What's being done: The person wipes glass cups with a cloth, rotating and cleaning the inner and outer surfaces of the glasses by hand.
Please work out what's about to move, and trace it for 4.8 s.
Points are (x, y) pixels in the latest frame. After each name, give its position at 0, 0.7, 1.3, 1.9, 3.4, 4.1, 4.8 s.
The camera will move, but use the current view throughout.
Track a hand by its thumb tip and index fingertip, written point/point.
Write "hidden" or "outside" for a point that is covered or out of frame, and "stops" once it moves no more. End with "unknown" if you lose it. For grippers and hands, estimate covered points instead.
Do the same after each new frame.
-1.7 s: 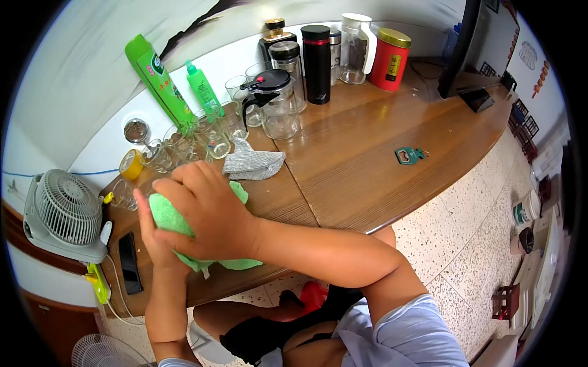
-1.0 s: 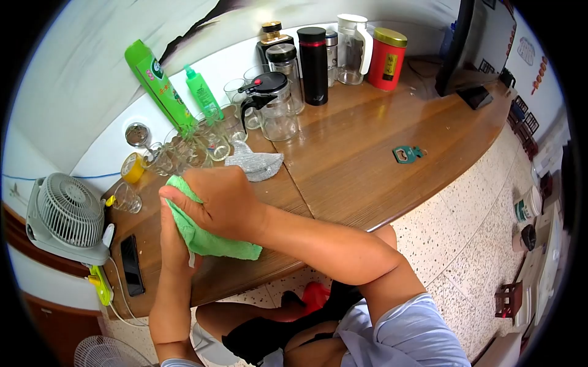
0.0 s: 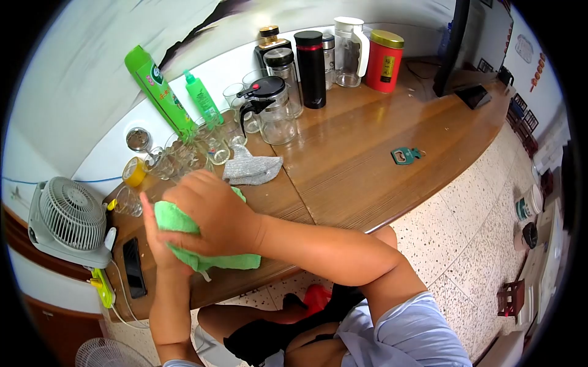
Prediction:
green cleaning cloth: (195, 240) (197, 241) (190, 240) (180, 254) (179, 254) (190, 242) (193, 239)
left hand: (139, 199)/(179, 181) (155, 193)/(200, 182) (160, 194)/(195, 180) (150, 196)/(188, 189) (152, 191)/(184, 180) (157, 192)/(190, 178) (160, 192)/(194, 181)
right hand: (164, 232)/(173, 205) (168, 215)/(181, 201) (171, 205)/(180, 205) (166, 238)/(157, 203) (165, 243)/(161, 212) (170, 219)/(182, 206) (174, 210)/(184, 202)

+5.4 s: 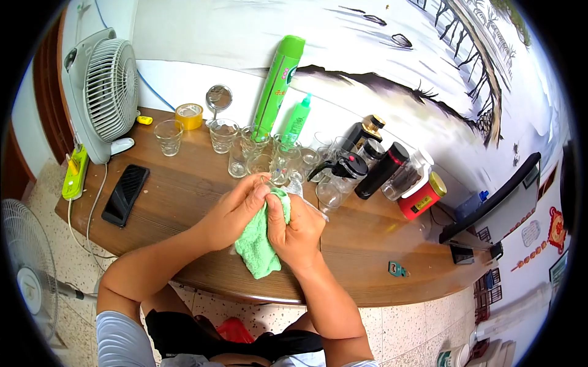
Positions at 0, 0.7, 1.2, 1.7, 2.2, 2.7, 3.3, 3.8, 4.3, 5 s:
green cleaning cloth: (258, 237) (258, 239) (255, 239) (268, 228) (269, 232) (267, 233) (266, 232) (282, 228) (268, 227) (255, 229)
clear glass cup: (254, 198) (248, 210) (246, 203) (252, 205) (254, 213) (255, 204) (257, 202) (258, 219) (249, 214) (247, 205)
left hand: (260, 186)/(268, 178) (243, 163)/(277, 196) (235, 160)/(269, 191) (235, 162)/(274, 189) (237, 162)/(276, 187) (249, 173)/(284, 187) (263, 193)/(282, 189) (263, 222)/(276, 200) (263, 213)/(279, 203) (260, 207)/(268, 200)
right hand: (265, 199)/(274, 199) (260, 212)/(268, 200) (233, 225)/(271, 186) (284, 195)/(299, 169) (286, 208)/(283, 169) (235, 227)/(277, 176) (235, 223)/(285, 169) (301, 209)/(294, 158) (232, 254)/(275, 171) (226, 235)/(246, 196)

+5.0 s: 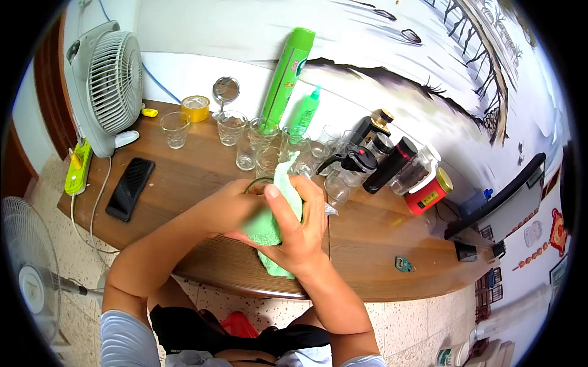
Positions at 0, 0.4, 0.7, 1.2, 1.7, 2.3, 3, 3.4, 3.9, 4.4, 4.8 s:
green cleaning cloth: (269, 223) (260, 227) (259, 229) (264, 231) (269, 235) (269, 243) (262, 227) (263, 237) (253, 227) (258, 236) (257, 220)
clear glass cup: (259, 198) (256, 205) (253, 211) (249, 220) (247, 218) (246, 220) (244, 228) (243, 233) (241, 233) (239, 233) (245, 199)
left hand: (272, 200)/(280, 193) (256, 198)/(252, 195) (260, 197)/(250, 190) (266, 202)/(268, 195) (261, 201)/(250, 201) (261, 204)/(261, 194) (258, 186)/(252, 191) (258, 211)/(254, 201) (252, 203)/(247, 201) (257, 204)/(256, 199) (248, 207)/(244, 205)
right hand: (237, 229)/(262, 188) (243, 236)/(251, 182) (249, 239)/(253, 172) (239, 239)/(261, 174) (232, 246)/(256, 201) (254, 234)/(271, 162) (255, 231)/(256, 171) (243, 262)/(265, 159) (258, 228)/(245, 178) (245, 252)/(253, 165) (263, 227)/(238, 185)

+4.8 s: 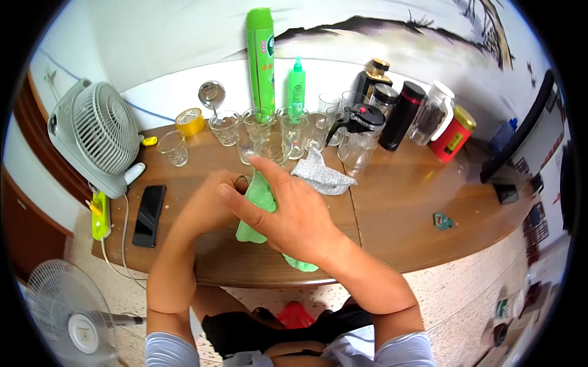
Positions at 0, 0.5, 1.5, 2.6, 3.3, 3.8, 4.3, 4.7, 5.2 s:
green cleaning cloth: (257, 216) (265, 230) (268, 225) (290, 214) (288, 229) (294, 229) (297, 232) (295, 225) (299, 235)
clear glass cup: (244, 196) (245, 197) (246, 200) (259, 181) (266, 188) (263, 189) (269, 214) (273, 189) (267, 222)
left hand: (252, 203)/(250, 202) (253, 192)/(255, 182) (249, 168)/(249, 163) (236, 152)/(273, 159) (246, 191)/(268, 151) (276, 232)/(263, 157) (266, 195)/(274, 176) (297, 231)/(272, 157) (258, 179)/(275, 195)
right hand: (271, 219)/(220, 188) (262, 240)/(240, 169) (247, 231)/(262, 184) (259, 205)/(286, 150) (281, 184)/(276, 145) (263, 194)/(266, 178) (270, 202)/(280, 189) (267, 184)/(273, 185) (273, 213)/(280, 191)

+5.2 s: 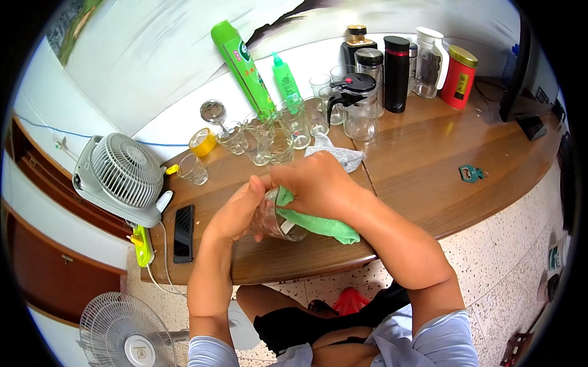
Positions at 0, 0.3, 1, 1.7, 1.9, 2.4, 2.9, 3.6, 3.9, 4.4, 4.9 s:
green cleaning cloth: (311, 221) (305, 220) (285, 190) (277, 195) (279, 191) (275, 183) (275, 195) (293, 201) (293, 198) (296, 211) (267, 202)
clear glass cup: (277, 215) (273, 225) (260, 186) (253, 188) (249, 189) (254, 184) (252, 182) (261, 191) (263, 195) (266, 191) (258, 188)
left hand: (251, 178)/(284, 188) (255, 192)/(290, 206) (240, 181)/(277, 162) (212, 168)/(271, 163) (208, 172)/(269, 161) (217, 162)/(277, 151) (226, 167)/(271, 157) (244, 183)/(264, 145) (247, 182)/(262, 151) (248, 177)/(273, 156) (246, 174)/(263, 147)
right hand: (281, 205)/(281, 183) (267, 202)/(280, 182) (253, 186)/(287, 135) (258, 184)/(275, 139) (254, 194)/(267, 137) (247, 203)/(269, 125) (247, 225)/(263, 126) (280, 154)/(279, 127) (272, 162)/(282, 137) (262, 163)/(272, 147) (248, 201)/(250, 143)

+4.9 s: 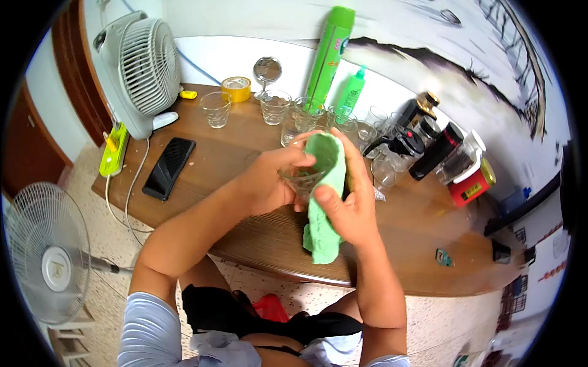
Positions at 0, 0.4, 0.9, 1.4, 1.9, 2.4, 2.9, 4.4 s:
green cleaning cloth: (325, 197) (310, 204) (314, 206) (312, 225) (321, 200) (335, 204) (321, 202) (324, 191)
clear glass cup: (303, 174) (308, 171) (305, 182) (295, 206) (321, 165) (325, 174) (325, 164) hidden
left hand: (309, 157)/(327, 140) (311, 164)/(316, 147) (310, 169)/(289, 170) (309, 189)/(315, 180) (314, 141)/(322, 138) (311, 143)/(337, 143) (304, 138)/(335, 141) (330, 166)/(316, 122)
right hand: (315, 187)/(335, 134) (291, 199)/(336, 134) (288, 215)/(331, 134) (317, 226)/(287, 178) (331, 169)/(344, 140) (382, 172)/(354, 153) (328, 173)/(362, 137) (401, 148)/(341, 143)

